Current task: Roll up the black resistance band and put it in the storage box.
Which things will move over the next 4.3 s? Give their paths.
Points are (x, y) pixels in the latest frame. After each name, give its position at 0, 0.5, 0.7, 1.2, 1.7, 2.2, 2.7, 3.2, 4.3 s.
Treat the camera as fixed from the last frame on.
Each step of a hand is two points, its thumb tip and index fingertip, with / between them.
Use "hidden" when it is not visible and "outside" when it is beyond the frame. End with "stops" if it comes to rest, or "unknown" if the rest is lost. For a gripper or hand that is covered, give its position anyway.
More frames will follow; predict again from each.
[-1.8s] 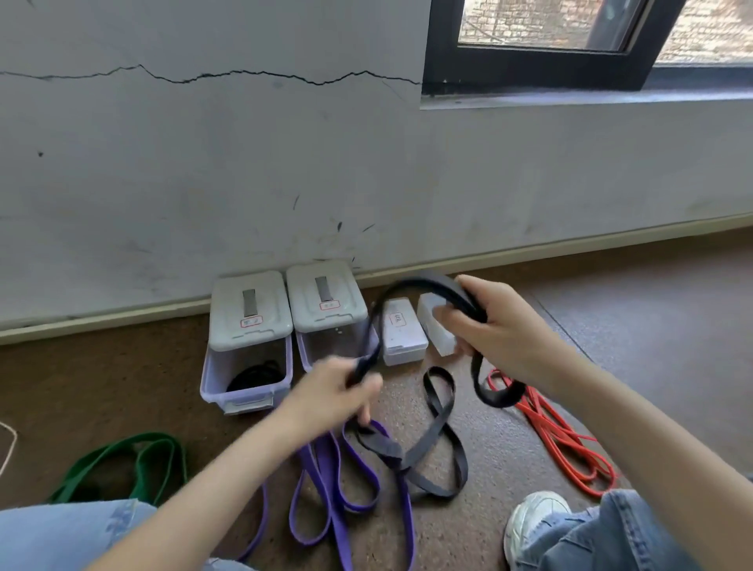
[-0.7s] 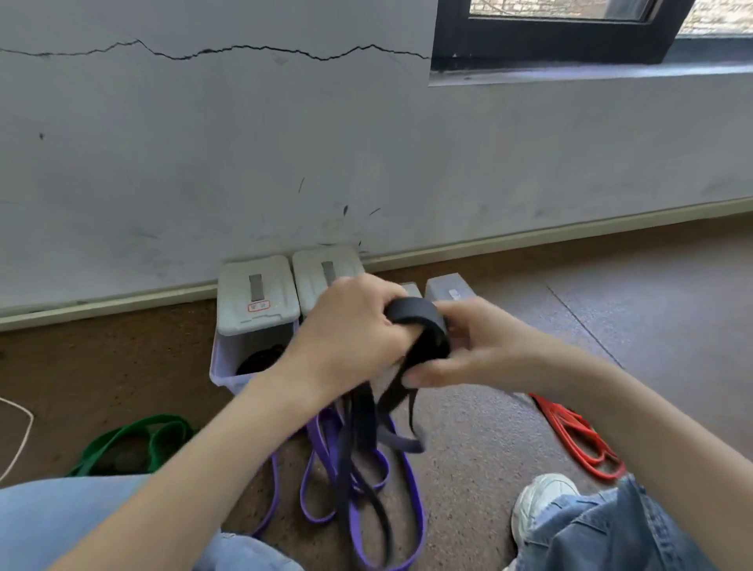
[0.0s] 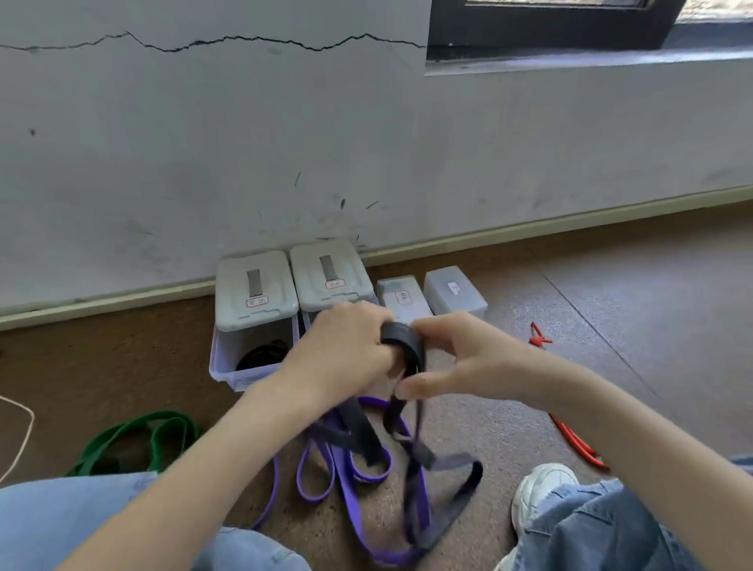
black resistance band: (406, 347) (396, 306) (408, 360) (425, 336) (437, 329) (448, 313) (462, 309) (464, 287) (414, 329)
left hand: (400, 340)/(390, 356) (362, 326)/(369, 354) (383, 365)/(394, 353) (373, 368)/(377, 374) (386, 354)/(381, 367) (352, 334)/(352, 329) (376, 318)/(376, 312) (393, 357)/(390, 356) (389, 339)/(406, 333)
right hand: (395, 387)/(394, 367) (432, 388)/(422, 360) (388, 388)/(386, 341) (426, 344)/(415, 329) (430, 338)/(427, 313) (468, 311)/(471, 302) (446, 315)/(444, 303) (459, 288)/(462, 276) (387, 396)/(383, 315)

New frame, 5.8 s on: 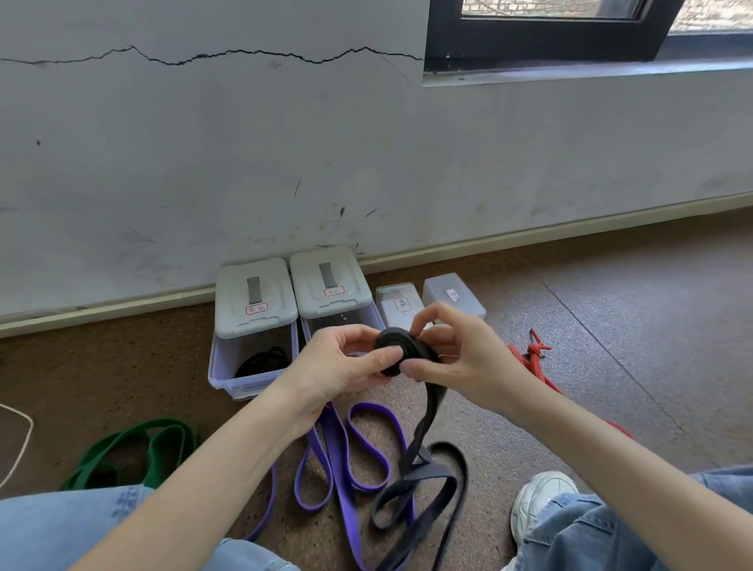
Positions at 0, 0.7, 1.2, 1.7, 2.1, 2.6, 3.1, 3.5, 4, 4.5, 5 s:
black resistance band: (402, 350) (394, 331) (393, 347) (396, 364) (396, 322) (392, 358) (391, 331) (385, 360) (394, 322) (391, 356) (405, 356)
left hand: (402, 356)/(401, 344) (384, 328)/(388, 314) (404, 364)/(404, 338) (402, 373)/(408, 351) (396, 330)/(394, 314) (404, 362)/(407, 338) (397, 332)/(393, 313) (397, 358)/(402, 337) (396, 328)/(399, 311) (390, 368)/(404, 337) (401, 379)/(413, 351)
right hand: (399, 367)/(410, 337) (395, 359)/(411, 340) (398, 352)/(389, 318) (406, 362)/(411, 341) (400, 350)/(417, 337) (399, 344)/(396, 322) (407, 348)/(424, 329) (402, 348)/(388, 320) (413, 348)/(429, 318) (418, 351)/(403, 315) (416, 343)/(410, 319)

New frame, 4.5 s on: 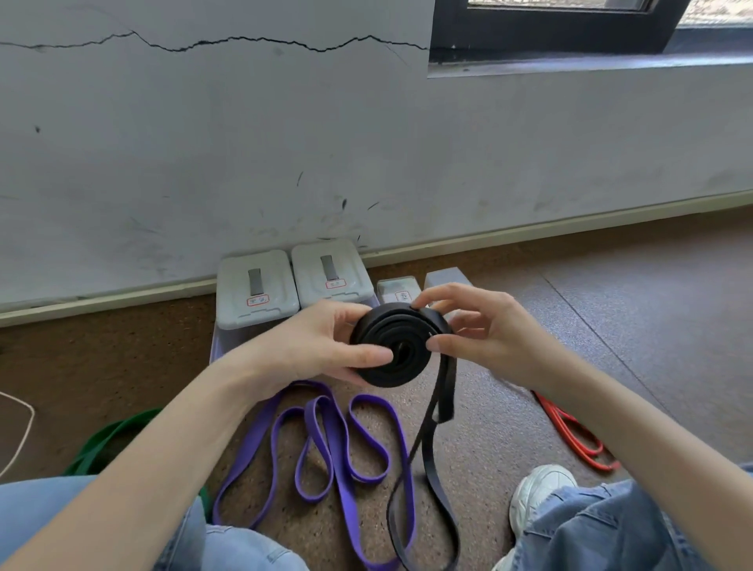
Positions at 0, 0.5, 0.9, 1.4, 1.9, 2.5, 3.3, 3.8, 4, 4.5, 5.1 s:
black resistance band: (395, 346) (410, 347) (388, 300) (403, 322) (406, 365) (399, 308) (380, 306) (406, 359) (385, 326) (405, 365) (339, 303)
left hand: (394, 358)/(408, 328) (405, 370)/(418, 342) (385, 318)/(394, 295) (390, 341)/(401, 307) (401, 370)/(414, 333) (379, 320)/(380, 295) (367, 294)/(370, 289) (401, 346)/(410, 330) (372, 313)/(380, 306) (392, 331)/(398, 312) (318, 287)/(319, 295)
right hand: (423, 342)/(408, 305) (421, 334)/(415, 310) (425, 321)/(430, 297) (434, 320)/(435, 285) (422, 359)/(408, 327) (426, 333)/(441, 297) (401, 341)/(411, 317) (426, 323)/(410, 292) (439, 299)/(434, 286) (425, 343)/(399, 301) (366, 298)/(372, 280)

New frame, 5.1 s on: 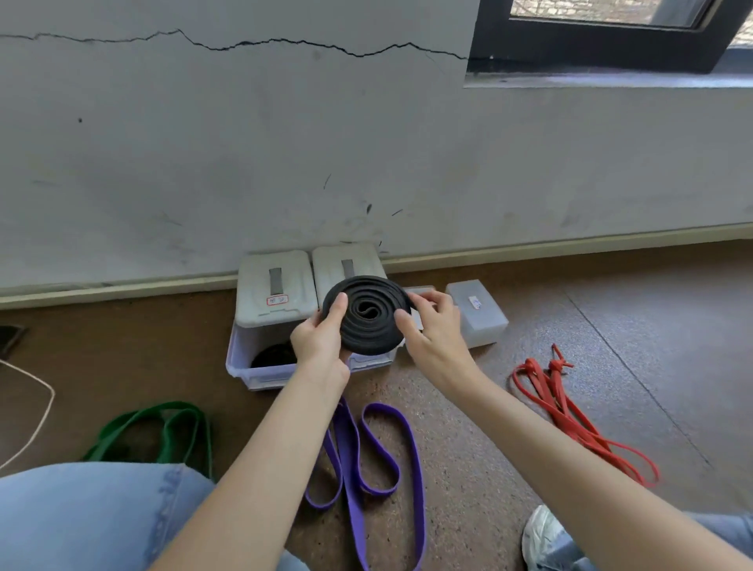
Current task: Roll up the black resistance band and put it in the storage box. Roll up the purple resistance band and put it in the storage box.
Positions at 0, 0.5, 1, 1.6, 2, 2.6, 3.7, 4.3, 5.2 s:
black resistance band: (367, 313) (307, 337) (258, 346) (263, 350) (272, 354) stops
purple resistance band: (351, 461) (351, 461) (351, 461) (351, 461) (351, 461) (351, 430) (388, 348) (417, 335) (446, 294)
left hand: (345, 294)/(345, 302) (299, 338)/(292, 344) (239, 366)/(223, 353) (238, 377)/(224, 372) (304, 432)/(301, 420) (384, 405)/(363, 341) (378, 381)/(380, 381) (390, 403)/(394, 402) (389, 409)/(401, 408)
right hand: (394, 309)/(400, 291) (303, 365)/(324, 324) (257, 365)/(277, 344) (284, 349)/(283, 340) (348, 439)/(359, 438) (400, 384)/(403, 370) (473, 293)/(503, 245) (440, 324)/(460, 321) (476, 300)/(484, 287)

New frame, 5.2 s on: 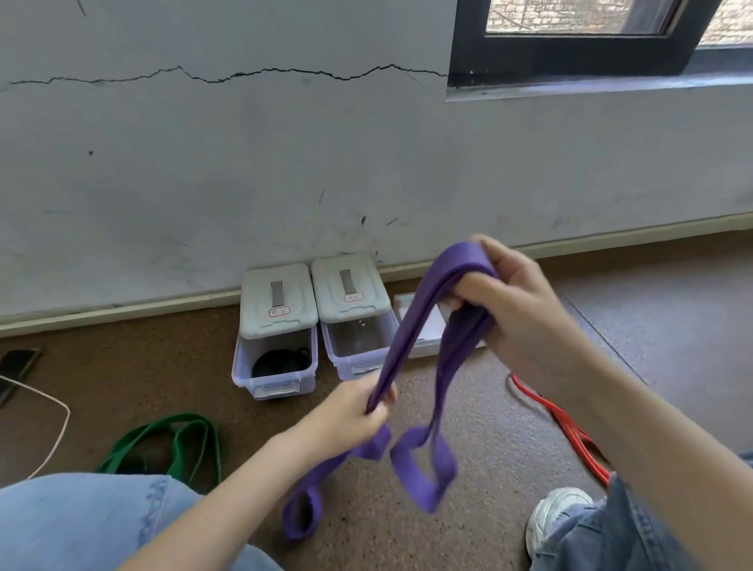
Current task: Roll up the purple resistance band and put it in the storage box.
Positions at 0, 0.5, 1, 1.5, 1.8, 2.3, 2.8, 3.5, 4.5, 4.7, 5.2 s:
purple resistance band: (429, 294) (413, 347) (429, 273) (423, 330) (442, 278) (432, 349) (460, 331) (414, 334) (404, 335) (413, 349) (401, 318)
left hand: (383, 404)/(394, 403) (420, 352)/(416, 335) (362, 386)/(370, 389) (401, 367)/(398, 362) (341, 344)/(351, 351) (402, 375)/(395, 356) (411, 345)/(413, 353) (387, 335)/(405, 328) (391, 327)/(405, 323) (408, 377)/(405, 341) (410, 341)/(405, 311)
right hand: (445, 293)/(451, 281) (408, 402)/(395, 343) (445, 325)/(451, 322) (416, 345)/(417, 341) (458, 328)/(453, 328) (420, 359)/(397, 316) (426, 328)/(433, 314) (397, 361)/(401, 308) (396, 360)/(417, 332) (412, 358)/(401, 335) (410, 331)/(421, 308)

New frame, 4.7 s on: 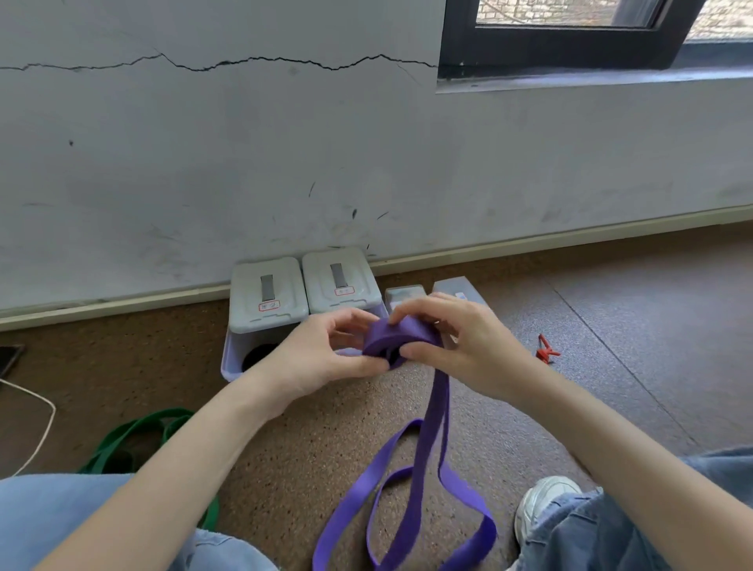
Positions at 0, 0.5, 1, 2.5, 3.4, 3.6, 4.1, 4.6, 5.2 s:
purple resistance band: (400, 339) (386, 308) (382, 308) (388, 346) (385, 322) (385, 361) (380, 323) (384, 300) (399, 344)
left hand: (394, 367)/(391, 332) (394, 331)/(391, 301) (376, 314)/(378, 293) (409, 373)/(408, 332) (389, 347)/(392, 310) (400, 360)/(408, 325) (370, 311)/(374, 297) (376, 313)/(379, 281) (389, 338)/(394, 310)
right hand: (398, 348)/(387, 325) (395, 320)/(406, 298) (398, 323)/(410, 295) (391, 337)/(391, 311) (413, 317)/(407, 297) (400, 346)/(393, 325) (392, 333)/(409, 310) (424, 311)/(438, 289) (409, 338)/(411, 287)

